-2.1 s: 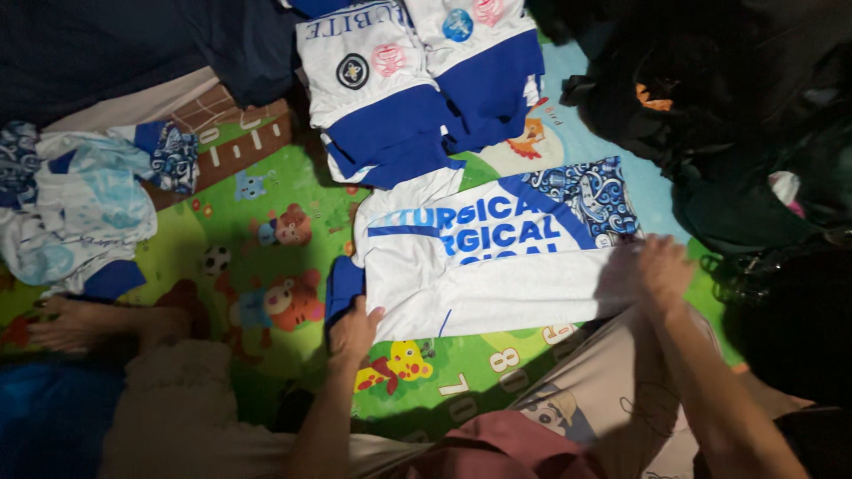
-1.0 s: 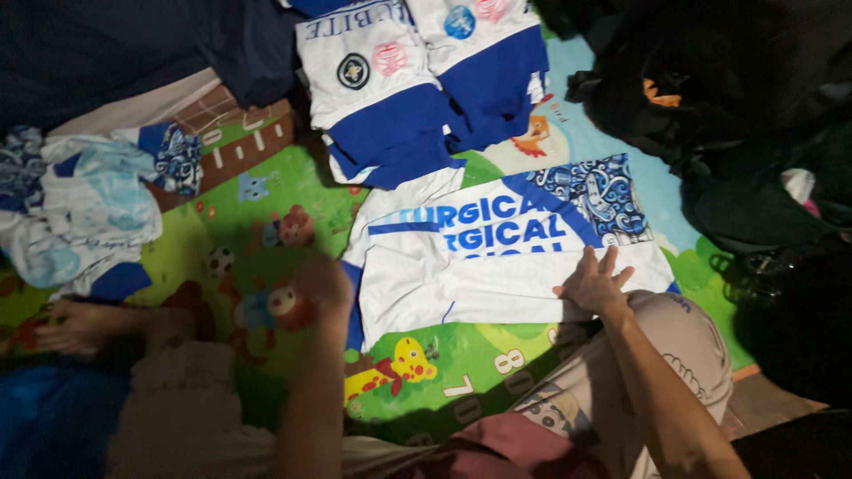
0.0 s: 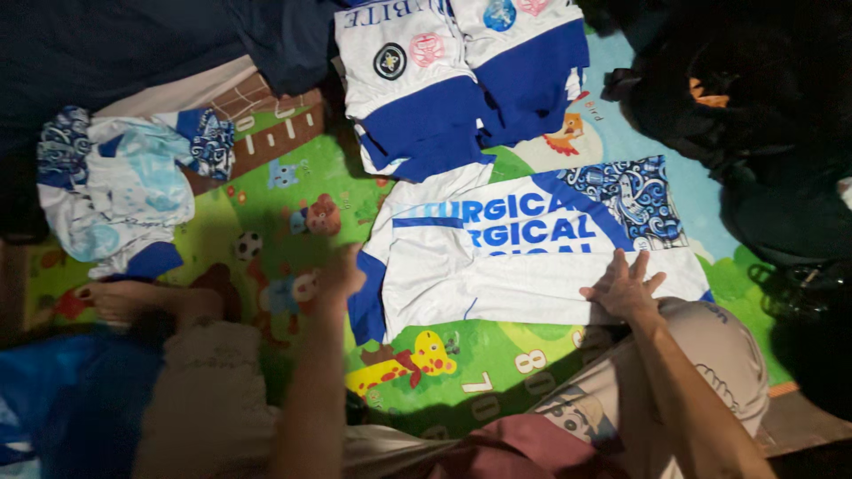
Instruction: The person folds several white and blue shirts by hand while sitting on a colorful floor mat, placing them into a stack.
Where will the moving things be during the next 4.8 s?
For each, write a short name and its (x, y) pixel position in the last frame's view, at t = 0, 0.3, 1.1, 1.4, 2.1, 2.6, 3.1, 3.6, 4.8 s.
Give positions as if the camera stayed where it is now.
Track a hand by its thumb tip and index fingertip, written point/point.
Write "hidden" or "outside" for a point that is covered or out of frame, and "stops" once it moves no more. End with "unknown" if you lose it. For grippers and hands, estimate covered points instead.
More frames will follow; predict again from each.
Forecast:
white and blue shirt with LITURGICAL print: (522, 255) (524, 254) (520, 252) (516, 250) (515, 254) (508, 258) (517, 256) (511, 256) (503, 260)
left hand: (352, 268)/(353, 243) (367, 262)/(352, 255) (419, 277)/(412, 259) (401, 277)/(395, 255) (381, 305)/(372, 300) (406, 297)/(403, 274) (434, 260)/(426, 239) (414, 241)/(414, 226) (389, 285)/(381, 288)
right hand: (579, 290)/(622, 250) (579, 290)/(623, 251) (581, 290)/(625, 251) (577, 290)/(615, 247) (488, 337)/(474, 312) (517, 305)/(521, 285) (517, 287)/(532, 247) (452, 259)/(452, 244) (463, 300)/(450, 288)

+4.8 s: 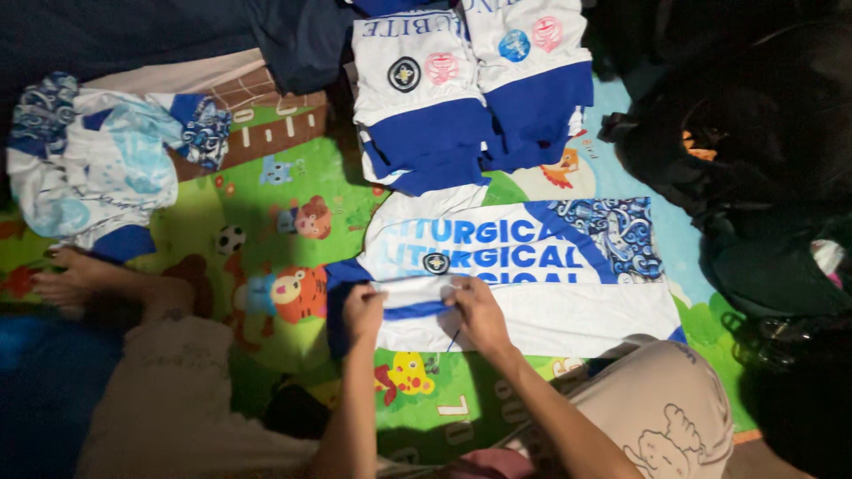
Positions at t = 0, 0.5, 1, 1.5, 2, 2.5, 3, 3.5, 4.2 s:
white and blue shirt with LITURGICAL print: (503, 279) (498, 275) (500, 281) (503, 280) (496, 280) (513, 281) (520, 284) (512, 286) (505, 285)
left hand: (385, 292)/(375, 295) (411, 325)/(403, 296) (446, 343)/(433, 302) (458, 347)/(457, 344) (445, 336)/(444, 300) (424, 215)/(407, 194) (431, 205)/(423, 196) (423, 209)/(416, 206) (401, 203)/(393, 200)
right hand: (463, 316)/(452, 303) (501, 357)/(504, 326) (574, 341)/(578, 328) (613, 349)/(628, 339) (626, 319)/(649, 295) (646, 306)/(654, 293) (649, 302)/(654, 290) (605, 229)/(610, 200) (632, 226)/(644, 214)

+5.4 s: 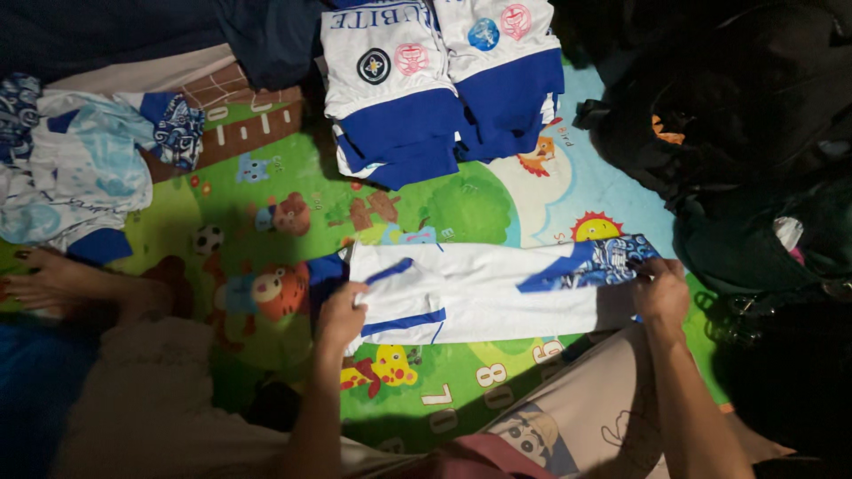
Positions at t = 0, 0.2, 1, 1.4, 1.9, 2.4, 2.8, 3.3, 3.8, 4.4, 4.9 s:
left hand: (365, 305)/(363, 287) (371, 330)/(383, 322) (385, 319)/(393, 312) (386, 326)/(393, 311) (378, 304)/(379, 283) (368, 291)/(366, 282) (405, 283)/(385, 257) (400, 294)/(367, 265) (462, 295)/(433, 261) (464, 296)/(430, 260) (464, 303)/(432, 264)
right hand: (639, 278)/(637, 268) (634, 286)/(631, 278) (439, 299)/(438, 275) (440, 312)/(443, 288) (447, 310)/(444, 278) (421, 332)/(412, 298) (419, 335)/(408, 300) (499, 289)/(503, 268) (554, 249)/(558, 235) (626, 262)/(653, 247) (634, 277)/(652, 278)

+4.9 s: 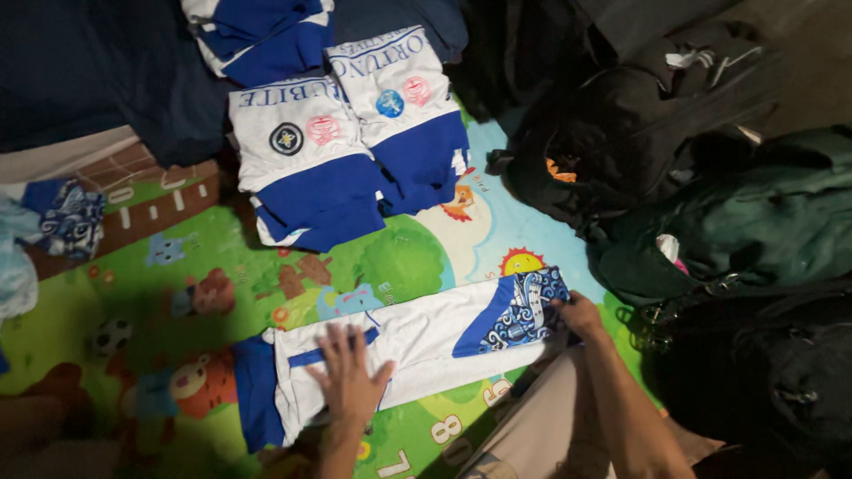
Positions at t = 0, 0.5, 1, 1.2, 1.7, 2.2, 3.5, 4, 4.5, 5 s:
white and blue shirt with LITURGICAL print: (406, 349) (418, 330) (390, 334) (376, 344) (367, 344) (370, 348) (352, 350) (338, 358) stops
left hand: (394, 363)/(355, 330) (407, 372)/(389, 334) (436, 355)/(429, 335) (411, 331)/(415, 330) (413, 358)/(402, 325) (436, 380)/(417, 342) (323, 358)/(319, 349) (305, 377)/(292, 361) (337, 384)/(341, 368) (347, 366)/(338, 357)
right hand: (545, 302)/(561, 299) (559, 278)/(566, 272) (484, 301)/(489, 276) (417, 350)/(416, 332) (482, 328)/(498, 314) (481, 329)/(486, 323) (411, 362)/(421, 336) (401, 370)/(405, 334) (394, 381)/(378, 346) (395, 381)/(380, 345)

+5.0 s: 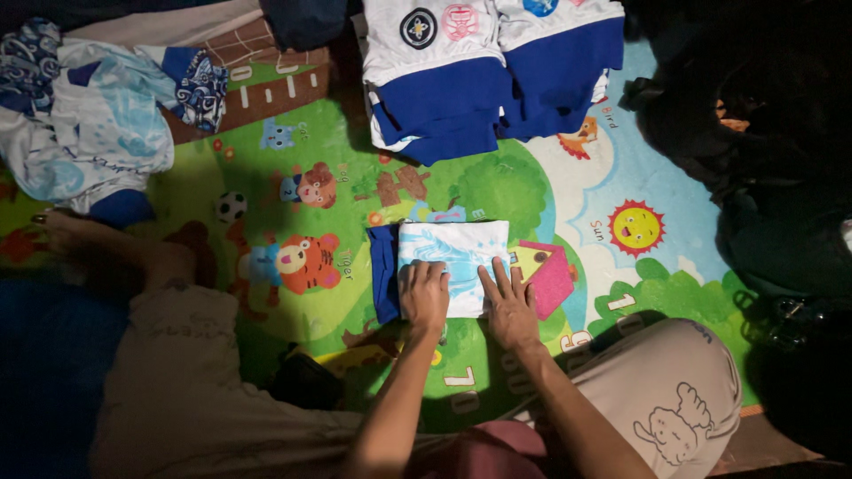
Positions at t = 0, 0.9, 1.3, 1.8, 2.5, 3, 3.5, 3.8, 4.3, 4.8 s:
white and blue shirt with LITURGICAL print: (442, 270) (443, 271) (443, 271) (436, 270) (480, 286) (496, 300) (476, 100) outside (443, 3) (434, 13)
left hand: (448, 277)/(442, 267) (685, 356)/(674, 336) (646, 346)/(654, 309) (472, 330)/(455, 267) (440, 250)/(463, 243) (457, 312)/(467, 303) (427, 146)/(430, 119) outside (400, 30)/outside (344, 55)/(325, 44)
right hand: (488, 304)/(482, 267) (490, 305)/(484, 267) (488, 307)/(485, 268) (476, 278)/(483, 268) (533, 259)/(523, 254) (524, 272)/(528, 267) (539, 118)/(544, 78) (517, 171)/(525, 149) (495, 272)/(513, 223) (486, 271)/(504, 220)

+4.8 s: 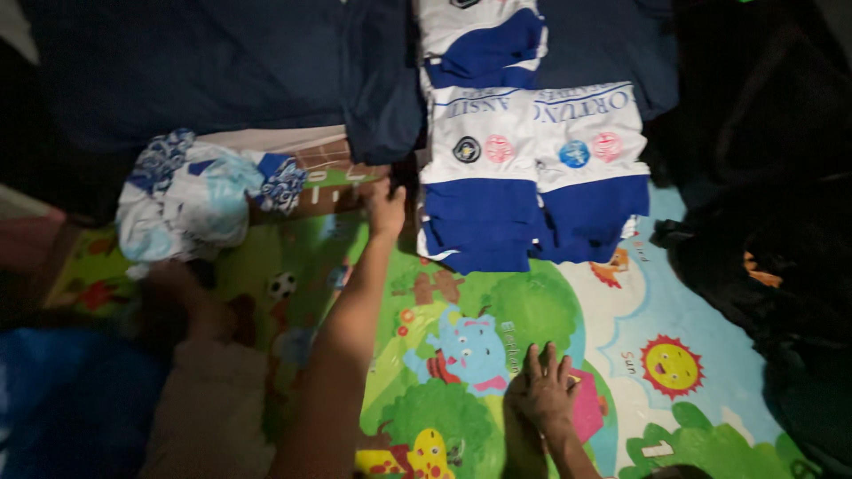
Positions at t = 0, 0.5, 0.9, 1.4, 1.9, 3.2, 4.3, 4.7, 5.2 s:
white and blue shirt with patterned hem: (200, 200) (200, 200) (200, 200) (200, 200) (200, 200) (445, 211) (461, 423) (533, 427) (539, 363)
left hand: (403, 189)/(390, 179) (283, 241)/(282, 239) (208, 245)/(208, 242) (284, 260)/(281, 258) (397, 288)/(394, 288) (547, 411)/(548, 408) (571, 410)/(574, 359) (583, 371)/(599, 352) (704, 345)/(698, 321)
right hand: (513, 397)/(534, 346) (511, 402)/(532, 345) (510, 403)/(528, 350) (518, 400)/(533, 347) (515, 400)/(520, 366) (532, 412)/(551, 373) (615, 425)/(620, 374) (630, 437)/(650, 378) (656, 382)/(701, 333)

